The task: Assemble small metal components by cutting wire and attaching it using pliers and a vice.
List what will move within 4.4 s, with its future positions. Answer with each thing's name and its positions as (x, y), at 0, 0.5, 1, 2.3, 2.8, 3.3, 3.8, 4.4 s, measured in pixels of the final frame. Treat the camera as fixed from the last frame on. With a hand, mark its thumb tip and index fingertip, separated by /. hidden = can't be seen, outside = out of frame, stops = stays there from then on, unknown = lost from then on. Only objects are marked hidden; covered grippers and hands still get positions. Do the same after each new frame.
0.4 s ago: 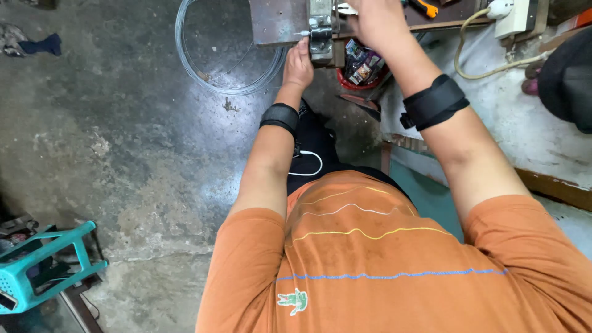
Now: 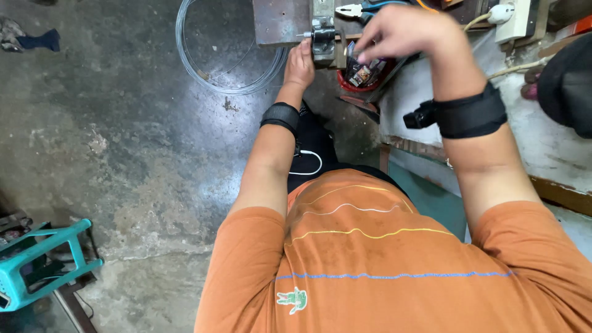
orange-handled wire cutters: (429, 5) (429, 5) (429, 5) (429, 5) (429, 5) (429, 5) (414, 13) (420, 75)
thin wire with coiled end: (306, 35) (308, 38) (306, 39) (276, 57) (286, 42) (327, 37) (337, 20) (330, 12)
metal crank handle: (344, 44) (343, 28) (341, 60) (340, 56) (345, 98) stops
left hand: (304, 42)/(311, 38) (307, 45)/(311, 43) (304, 44)/(312, 45) (270, 52)/(271, 69) (296, 51)/(283, 40) (325, 43)/(325, 27) (329, 37)/(336, 8) (320, 28)/(320, 20)
right hand: (363, 62)/(356, 50) (351, 37)/(346, 19) (347, 86)/(349, 73) (350, 69)/(353, 67) (364, 108)/(354, 103) (401, 36)/(414, 8) (406, 38)/(416, 18) (403, 35)/(398, 46)

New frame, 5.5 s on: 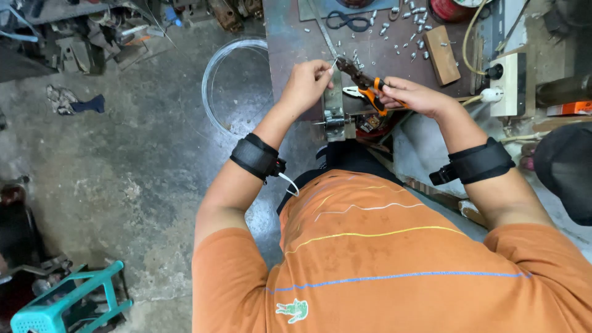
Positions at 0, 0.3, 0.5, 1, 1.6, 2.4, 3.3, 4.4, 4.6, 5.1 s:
orange-handled wire cutters: (365, 85) (368, 87) (372, 88) (366, 85) (373, 87) (388, 63) (378, 69) (389, 62) (389, 64) (398, 60)
thin wire with coiled end: (333, 66) (334, 68) (337, 70) (338, 67) (345, 70) (325, 67) (343, 67) (342, 57) (340, 54) (335, 48)
left hand: (332, 70)/(331, 69) (334, 73)/(334, 74) (335, 75)/(334, 77) (338, 73)/(336, 74) (344, 76)/(344, 77) (323, 66)/(320, 61) (340, 69)/(335, 55) (345, 66)/(351, 51) (343, 65)/(348, 46) (341, 60)/(339, 51)
right hand: (384, 88)/(377, 95) (384, 90)/(378, 96) (382, 95)/(378, 98) (379, 89)/(373, 94) (380, 98)/(364, 104) (381, 78)/(393, 73) (378, 80)/(387, 71) (388, 73)/(395, 60) (387, 75)/(395, 63) (386, 72)/(390, 63)

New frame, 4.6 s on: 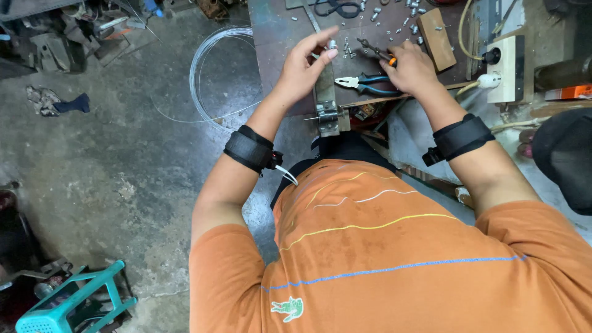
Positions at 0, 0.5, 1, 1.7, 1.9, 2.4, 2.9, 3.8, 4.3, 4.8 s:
orange-handled wire cutters: (382, 55) (388, 51) (376, 67) (370, 80) (370, 56) (371, 50) (371, 51) (367, 54) stops
thin wire with coiled end: (331, 44) (326, 38) (330, 45) (329, 44) (329, 41) (336, 47) (337, 52) stops
left hand: (335, 55)/(339, 35) (333, 50)/(330, 41) (331, 51)/(334, 37) (329, 51)/(328, 41) (330, 49)/(327, 42) (333, 50)/(333, 43) (335, 56)/(336, 50) stops
right hand: (381, 64)/(390, 50) (380, 61)/(384, 51) (369, 72)/(358, 76) (370, 88)/(351, 90) (364, 67)/(361, 65) (383, 62)/(378, 20) (383, 57)/(377, 23) (376, 55)/(379, 41) (371, 58)/(381, 51) (370, 58)/(379, 52)

